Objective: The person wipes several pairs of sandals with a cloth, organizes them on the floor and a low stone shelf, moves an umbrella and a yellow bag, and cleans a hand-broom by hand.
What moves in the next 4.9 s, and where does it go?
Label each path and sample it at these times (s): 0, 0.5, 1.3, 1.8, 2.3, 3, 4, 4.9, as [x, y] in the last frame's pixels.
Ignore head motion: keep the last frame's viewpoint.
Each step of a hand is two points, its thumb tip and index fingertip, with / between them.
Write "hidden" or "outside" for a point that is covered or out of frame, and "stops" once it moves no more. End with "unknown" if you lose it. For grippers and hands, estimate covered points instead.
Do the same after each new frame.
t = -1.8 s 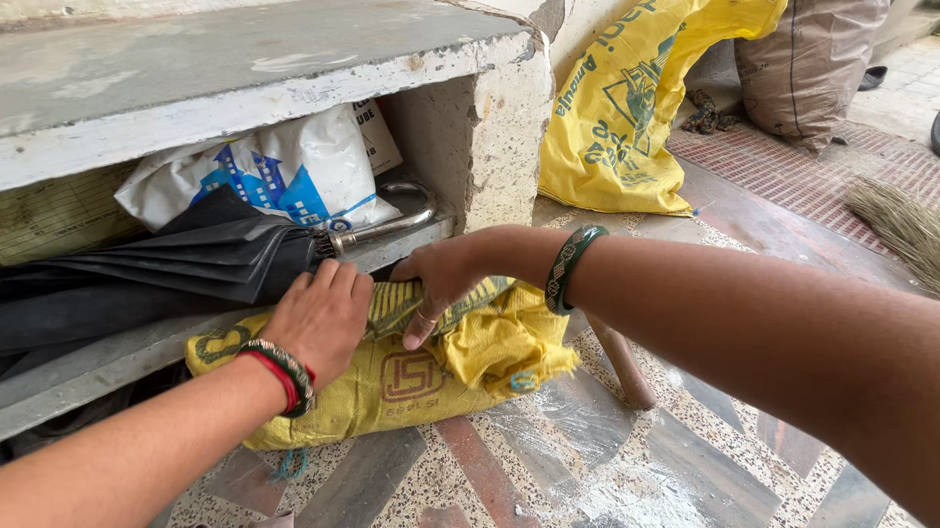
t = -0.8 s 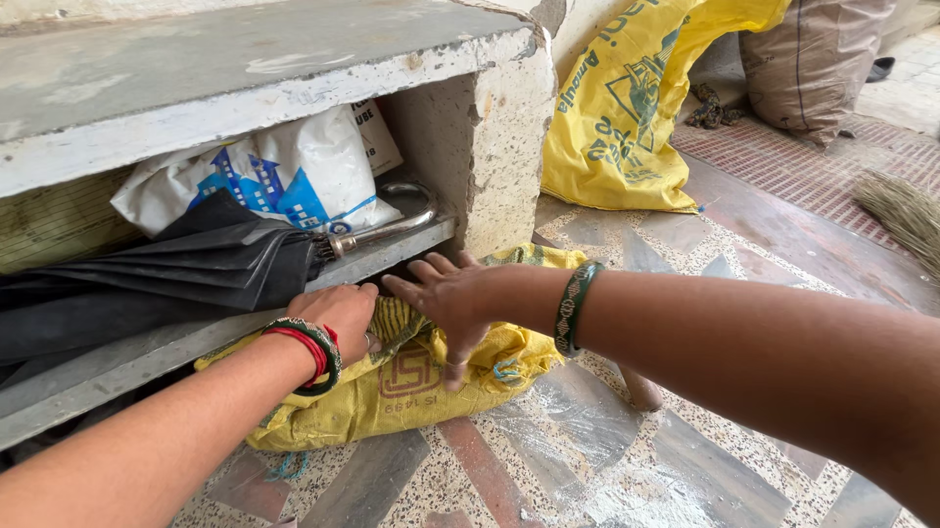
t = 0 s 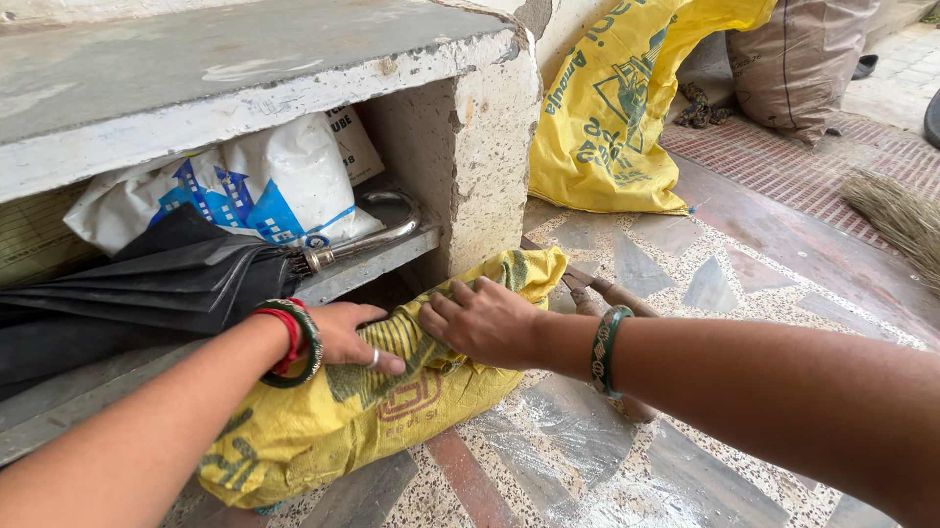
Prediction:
rolled yellow woven sack: [379, 384] [392, 392] [399, 380] [377, 381] [389, 374] [392, 376] [390, 385] [394, 383]
left hand: [396, 374]/[386, 328] [410, 373]/[387, 333] [413, 381]/[389, 303] [292, 406]/[322, 341] [361, 409]/[331, 328] [373, 402]/[363, 334] [377, 410]/[352, 347] [373, 423]/[350, 333]
right hand: [450, 336]/[429, 307] [436, 349]/[408, 300] [453, 376]/[415, 297] [443, 367]/[413, 291] [443, 362]/[418, 295] [443, 359]/[422, 299] [445, 382]/[415, 310] [453, 397]/[424, 301]

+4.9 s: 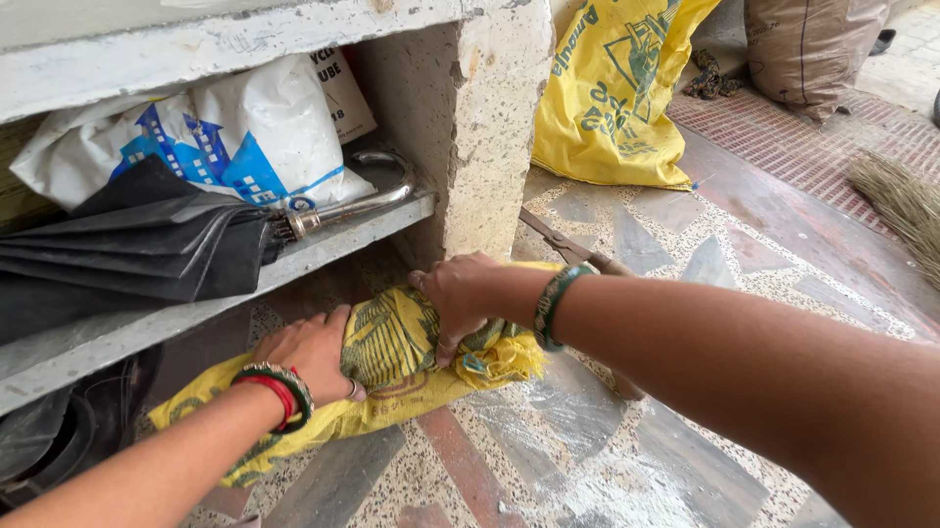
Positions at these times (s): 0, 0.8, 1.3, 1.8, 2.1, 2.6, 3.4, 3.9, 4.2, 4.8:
rolled yellow woven sack: [385, 359] [384, 351] [61, 274] outside outside outside outside outside outside outside
left hand: [361, 399]/[340, 305] [335, 366]/[340, 319] outside outside outside outside outside outside outside outside
right hand: [445, 376]/[419, 276] [451, 370]/[436, 275] [279, 316]/[231, 157] outside outside outside outside outside outside outside

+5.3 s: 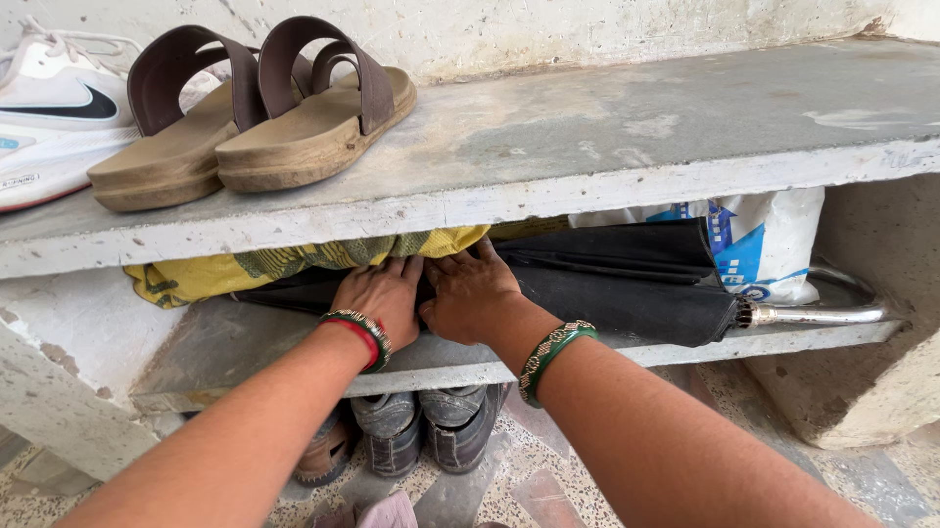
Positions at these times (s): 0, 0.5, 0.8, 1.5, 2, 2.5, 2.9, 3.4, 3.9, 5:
rolled yellow woven sack: [305, 260] [287, 249] [303, 258] [315, 248] [319, 254] [320, 252] [253, 254] [294, 247] [304, 254] [306, 256]
left hand: [407, 314]/[417, 247] [266, 304]/[248, 297] [263, 304]/[250, 274] [298, 285]/[276, 258] [239, 316]/[245, 266] [271, 297]/[251, 259] [346, 249]/[348, 225] [382, 226]/[381, 206] [396, 219]/[393, 212] [368, 282]/[400, 243]
right hand: [423, 309]/[434, 262] [358, 308]/[310, 257] [383, 307]/[353, 254] [378, 308]/[375, 252] [411, 327]/[381, 283] [413, 321]/[384, 275] [400, 321]/[377, 287] [438, 241]/[469, 230] [419, 258]/[462, 210] [429, 310]/[433, 239]

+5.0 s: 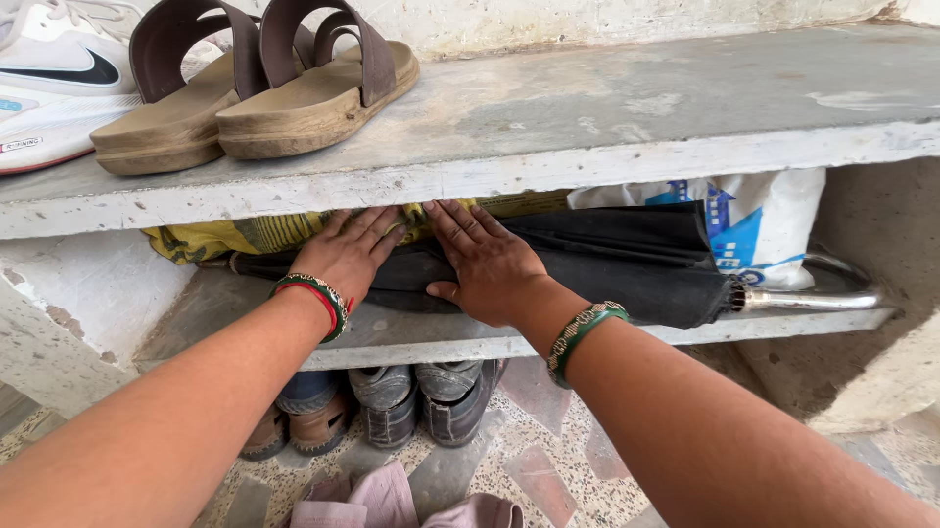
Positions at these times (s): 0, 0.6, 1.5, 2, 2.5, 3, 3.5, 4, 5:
rolled yellow woven sack: [301, 232] [353, 245] stops
wooden-handled hedge shears: outside outside outside outside outside [928, 461] [878, 496] [859, 494] [788, 493]
left hand: [365, 262]/[398, 223] [504, 316]/[488, 290] outside [914, 474]/outside outside/[887, 499] outside/[832, 481] outside/[752, 466] outside/[798, 491] outside/[732, 447]
right hand: [426, 290]/[431, 218] [541, 315]/[526, 253] outside outside outside outside outside [870, 523]/[841, 484] [832, 498]/[816, 462]

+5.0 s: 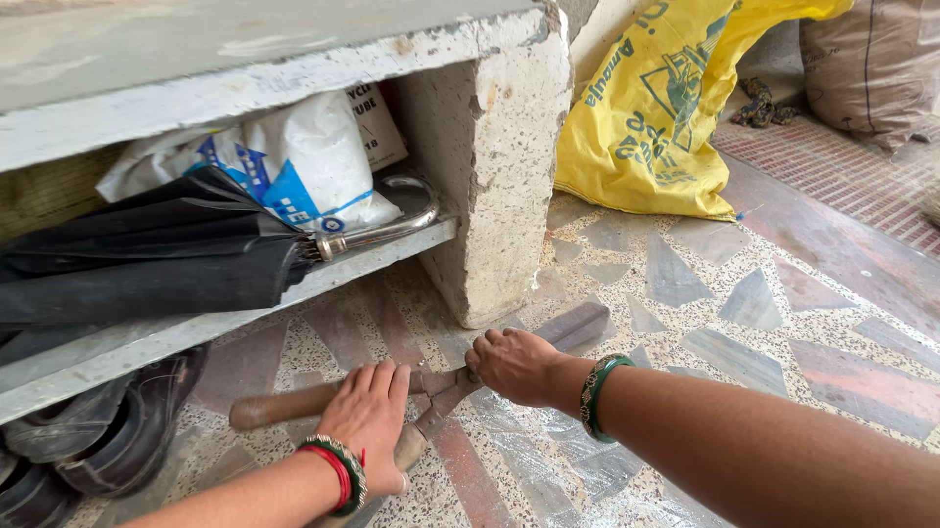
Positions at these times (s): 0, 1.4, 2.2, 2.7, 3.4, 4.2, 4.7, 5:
wooden-handled hedge shears: [452, 384] [145, 349] outside outside outside outside outside outside
left hand: [396, 480]/[395, 366] [22, 505]/outside outside outside outside outside outside outside
right hand: [489, 373]/[481, 349] [238, 352]/[207, 298] outside [17, 229]/outside [155, 215]/[99, 187] [166, 205]/[147, 178] [180, 170]/[136, 129] [166, 169]/[140, 134]

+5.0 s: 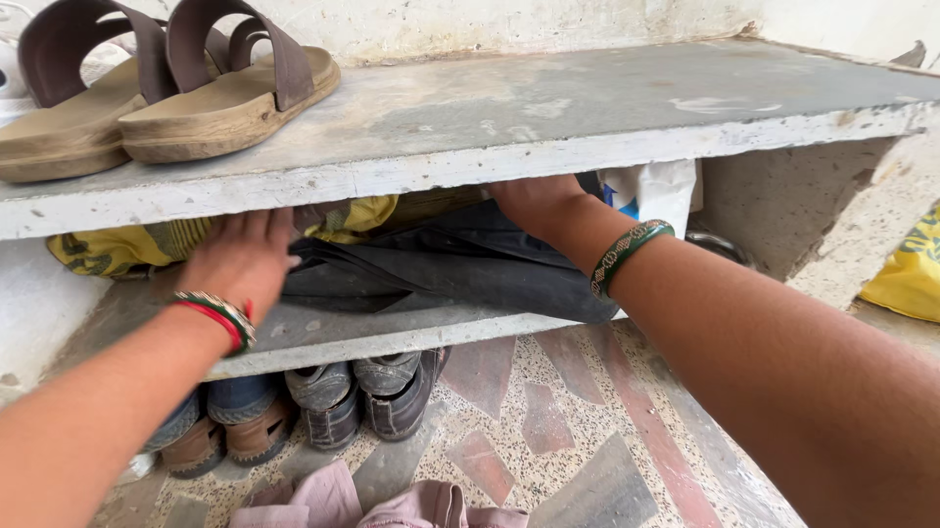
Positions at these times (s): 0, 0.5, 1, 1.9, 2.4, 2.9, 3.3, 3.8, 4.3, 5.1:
wooden-handled hedge shears: [316, 216] [336, 216] [332, 221] [312, 236] [309, 229] [337, 222] [350, 217] [349, 221] [361, 216] [402, 206]
left hand: [290, 261]/[278, 201] [258, 245]/[255, 203] [278, 258]/[259, 226] [408, 191]/[410, 178] [413, 189]/[409, 188] [444, 204]/[449, 182] [493, 178]/[493, 169] [476, 187]/[478, 170] [484, 194]/[482, 185] [383, 403]/[351, 402]
right hand: [505, 185]/[492, 154] [493, 197]/[496, 179] [504, 202]/[497, 177] [462, 213]/[451, 188] [471, 200]/[459, 177] [485, 200]/[476, 180] [520, 191]/[509, 159] [527, 194]/[515, 171] [525, 213]/[516, 202] [439, 405]/[411, 374]

